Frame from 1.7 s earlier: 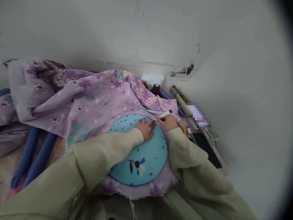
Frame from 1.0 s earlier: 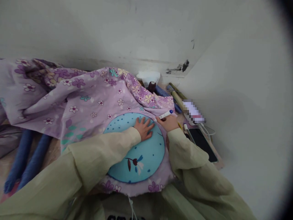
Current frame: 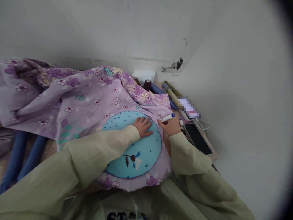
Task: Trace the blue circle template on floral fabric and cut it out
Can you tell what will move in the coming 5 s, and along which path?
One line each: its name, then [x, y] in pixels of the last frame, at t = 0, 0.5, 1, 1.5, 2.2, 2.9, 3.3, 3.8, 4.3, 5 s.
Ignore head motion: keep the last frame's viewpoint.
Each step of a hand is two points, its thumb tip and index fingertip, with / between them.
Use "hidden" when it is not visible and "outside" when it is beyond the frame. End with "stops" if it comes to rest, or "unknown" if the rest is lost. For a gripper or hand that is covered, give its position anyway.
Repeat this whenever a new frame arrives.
white marker with blue end: [167, 118] [168, 119] [171, 122] [172, 128] [175, 137] [177, 148] [181, 162] [166, 178] [165, 173] [172, 161]
left hand: [153, 133]/[152, 123] [154, 137]/[154, 125] [154, 138]/[156, 127] [154, 138]/[156, 128] [157, 143]/[155, 128] [159, 146]/[155, 128] stops
right hand: [158, 120]/[162, 125] [159, 121]/[163, 126] [161, 125]/[165, 129] [162, 129]/[166, 135] [165, 137]/[170, 142] [166, 146]/[170, 151] [165, 162]/[165, 161] [153, 182]/[150, 179] [153, 177]/[150, 174] [162, 165]/[160, 162]

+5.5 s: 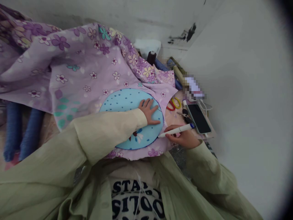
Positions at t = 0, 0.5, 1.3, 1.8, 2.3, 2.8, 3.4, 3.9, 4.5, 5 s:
white marker with blue end: [177, 130] [177, 125] [179, 116] [180, 110] [181, 107] [189, 109] [160, 133] [158, 133] [167, 141] [163, 160]
right hand: [166, 135]/[164, 133] [168, 130]/[167, 129] [170, 122]/[169, 121] [170, 116]/[170, 117] [171, 112]/[171, 111] [176, 109]/[174, 105] [147, 139]/[156, 127] [149, 138]/[155, 129] [157, 139]/[157, 132] [144, 156]/[144, 154]

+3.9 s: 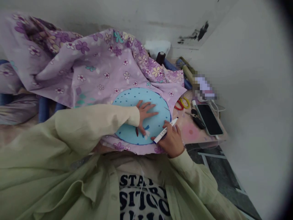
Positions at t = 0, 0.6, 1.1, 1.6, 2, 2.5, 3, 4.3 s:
white marker with blue end: [165, 131] [173, 138] [170, 155] [159, 147] [155, 146] [156, 148] [161, 148] [188, 147]
left hand: [145, 135]/[159, 114] [135, 144]/[153, 126] stops
right hand: [155, 135]/[162, 127] [164, 136]/[164, 129] [151, 150]/[151, 148] [142, 150]/[145, 146] [140, 147]/[140, 146] [141, 148]/[140, 148] [147, 148]/[146, 147] [169, 143]/[168, 142]

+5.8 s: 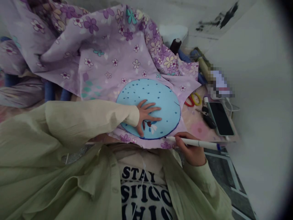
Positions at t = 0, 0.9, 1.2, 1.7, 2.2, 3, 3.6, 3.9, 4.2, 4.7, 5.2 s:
white marker with blue end: [193, 142] [161, 128] [160, 127] [191, 130] [132, 88] [134, 94] stops
left hand: [141, 137]/[161, 120] [142, 137]/[157, 117] [131, 132]/[151, 119] [130, 131]/[150, 119] [133, 128]/[149, 118] [130, 130]/[135, 111] [115, 142]/[116, 134] [111, 142]/[112, 139] [99, 121]/[99, 123] [97, 120]/[91, 118] [105, 123]/[103, 122]
right hand: [176, 138]/[175, 139] [149, 133]/[155, 124] [149, 133]/[155, 123] [173, 132]/[180, 119] [131, 93]/[126, 88] [133, 97]/[130, 92] stops

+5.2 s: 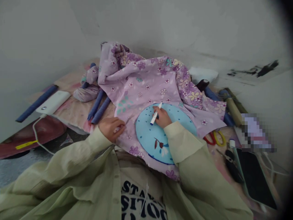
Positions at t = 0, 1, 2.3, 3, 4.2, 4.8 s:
white marker with blue end: [156, 114] [156, 114] [157, 114] [176, 88] [147, 100] [151, 97]
left hand: [127, 129]/[126, 128] [153, 138]/[150, 120] [160, 131]/[156, 113] [162, 133]/[155, 114] stops
right hand: [154, 116]/[152, 112] [154, 116]/[152, 112] [156, 115]/[153, 111] [165, 87]/[162, 91] [143, 107]/[142, 106] [146, 104]/[145, 104]

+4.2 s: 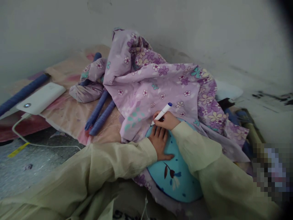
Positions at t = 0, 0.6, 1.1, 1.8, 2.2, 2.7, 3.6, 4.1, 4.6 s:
white marker with blue end: [162, 114] [166, 109] [170, 107] [177, 105] [179, 106] [175, 112] [175, 115] [163, 121] [156, 128]
left hand: [174, 157]/[168, 130] [175, 157]/[168, 130] [175, 158]/[168, 130] [174, 157]/[168, 130] [174, 157]/[168, 130] [175, 158]/[168, 130] [178, 157]/[168, 132] [179, 158]/[170, 133] [178, 158]/[171, 136]
right hand: [155, 122]/[154, 120] [159, 118]/[158, 116] [163, 115]/[162, 114] [169, 113]/[169, 112] [168, 112]/[169, 110] [168, 111]/[167, 112] [167, 113]/[165, 114] [153, 128]/[155, 127] [148, 135]/[149, 135]

